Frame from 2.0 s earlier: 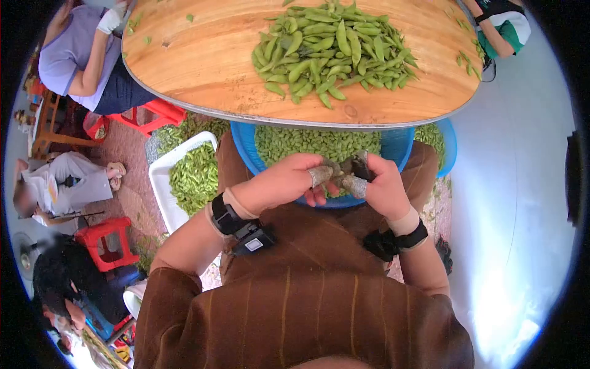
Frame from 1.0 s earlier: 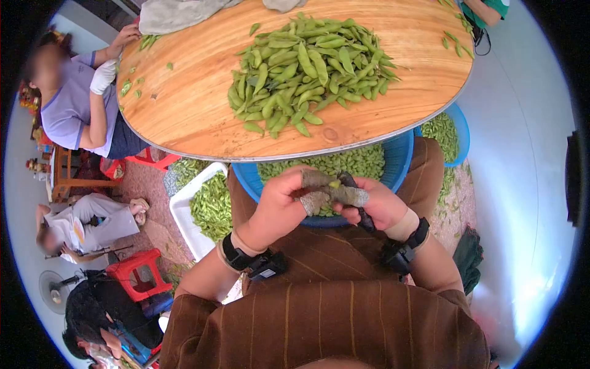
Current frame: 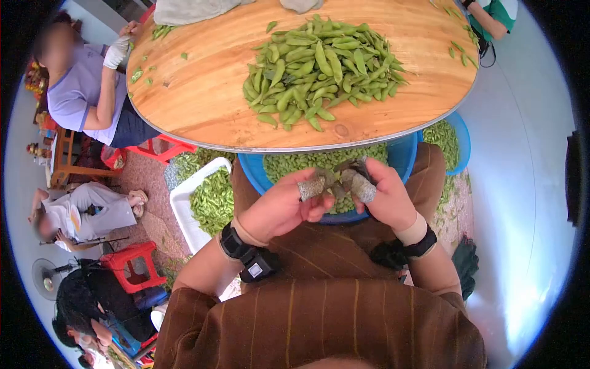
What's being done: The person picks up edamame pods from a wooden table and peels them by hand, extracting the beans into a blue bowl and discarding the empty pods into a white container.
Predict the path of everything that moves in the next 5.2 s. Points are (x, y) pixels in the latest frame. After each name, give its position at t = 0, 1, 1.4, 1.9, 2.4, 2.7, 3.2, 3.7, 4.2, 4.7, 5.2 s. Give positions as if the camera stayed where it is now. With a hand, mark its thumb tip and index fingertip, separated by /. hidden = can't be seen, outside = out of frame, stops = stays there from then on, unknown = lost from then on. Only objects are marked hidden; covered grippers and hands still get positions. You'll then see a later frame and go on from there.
green edamame pod: (326, 114) (326, 114) (326, 114) (326, 114) (326, 114) (335, 123) (351, 129) (298, 113) (336, 174) (333, 183) (323, 176)
green edamame pod: hidden hidden hidden hidden hidden (337, 91) (349, 111) stops
small black peeling tool: (360, 170) (351, 185) (351, 170) (345, 179) (338, 120) (375, 116) (389, 118) (370, 133) (359, 182) (358, 193) (340, 184)
left hand: (321, 179)/(335, 183) (319, 178)/(326, 182) (317, 174)/(321, 177) (315, 177)/(314, 183) (223, 201)/(214, 207) (220, 195)/(214, 186) (321, 167)/(316, 159) (308, 125)/(305, 106) (329, 190)/(333, 181) (318, 187)/(325, 193) (302, 189)/(300, 182)
right hand: (347, 183)/(344, 177) (349, 199)/(338, 177) (336, 185)/(336, 178) (336, 192)/(342, 179) (344, 130)/(345, 114) (360, 124)/(362, 109) (375, 123)/(378, 117) (354, 143)/(354, 133) (357, 198)/(343, 184) (349, 191)/(334, 186) (338, 185)/(327, 182)

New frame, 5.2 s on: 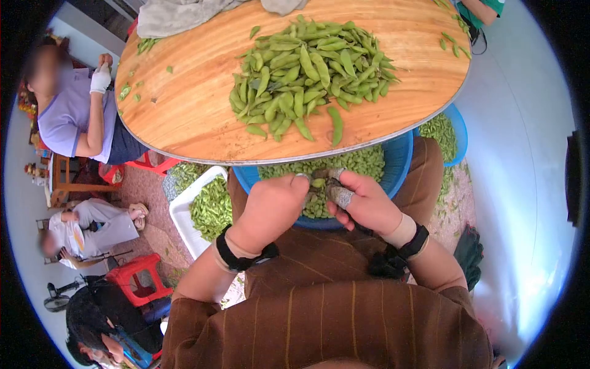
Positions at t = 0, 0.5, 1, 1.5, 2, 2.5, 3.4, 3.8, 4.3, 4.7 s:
green edamame pod: (318, 183) (315, 175) (312, 196) (316, 181) (309, 173) hidden hidden hidden hidden hidden
green edamame pod: (336, 125) (336, 125) (336, 125) (336, 125) (336, 125) (336, 125) (332, 120) (333, 153) (333, 190) (319, 175)
small black peeling tool: (336, 191) (343, 176) (334, 183) (354, 172) (334, 169) (326, 170) (453, 153) (391, 166) (365, 179) (352, 181)
left hand: (297, 198)/(295, 191) (307, 192)/(304, 189) (302, 188)/(314, 197) (302, 190)/(308, 192) (297, 185)/(304, 187) (212, 217)/(209, 199) (327, 161)/(324, 152) (338, 194)/(339, 182) (320, 195)/(325, 181) (317, 197)/(321, 198)
right hand: (333, 192)/(322, 190) (335, 182)/(333, 185) (326, 197)/(327, 196) (345, 179)/(351, 179) (325, 185)/(330, 179) (320, 177)/(321, 166) (450, 151)/(450, 144) (381, 169)/(373, 171) (351, 179)/(346, 180) (345, 196)/(340, 184)

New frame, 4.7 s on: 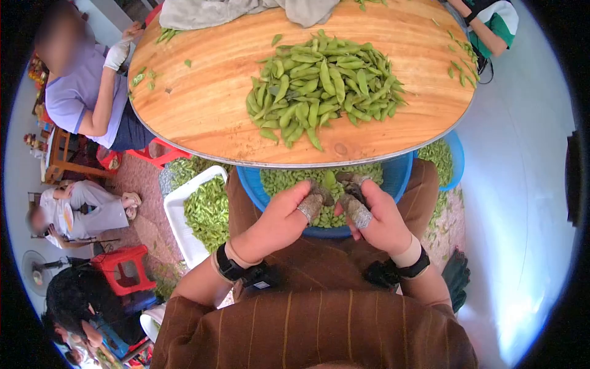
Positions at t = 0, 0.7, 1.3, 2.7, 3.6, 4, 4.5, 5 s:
green edamame pod: (329, 182) (335, 193) (319, 189) (325, 210) (315, 207) hidden hidden hidden
small black peeling tool: (355, 193) (352, 199) (333, 198) (341, 196) (348, 198) (319, 118) (375, 122) (368, 129)
left hand: (320, 205)/(324, 205) (318, 210)/(320, 208) (307, 202)/(300, 198) (312, 212)/(312, 219) (309, 214)/(314, 215) (209, 221)/(196, 216) (315, 160)/(315, 136) (317, 148)/(332, 132)
right hand: (347, 206)/(343, 195) (350, 204)/(331, 189) (329, 203)/(321, 198) (326, 206)/(334, 196) (349, 207)/(351, 194) (306, 126)/(316, 116) (355, 128)/(353, 129) (351, 134)/(344, 131)

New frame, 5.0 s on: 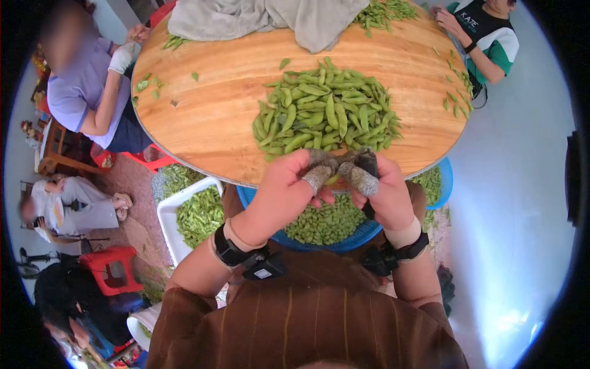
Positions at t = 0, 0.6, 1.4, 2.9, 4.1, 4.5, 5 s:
green edamame pod: (332, 179) (354, 188) (344, 199) (334, 226) (327, 212) (311, 215) (321, 235)
small black peeling tool: (367, 166) (384, 179) (362, 211) (352, 216) (347, 208) (350, 214) (339, 219)
left hand: (320, 179)/(333, 165) (351, 204)/(354, 199) (329, 211)/(339, 208) (327, 236)/(328, 238) (324, 226)/(323, 223) (306, 215)/(308, 221) (319, 242)/(320, 250)
right hand: (352, 170)/(345, 166) (372, 180)/(367, 176) (358, 224)/(351, 214) (345, 223)/(339, 222) (333, 218)/(330, 213) (339, 218)/(349, 211) (330, 226)/(329, 230)

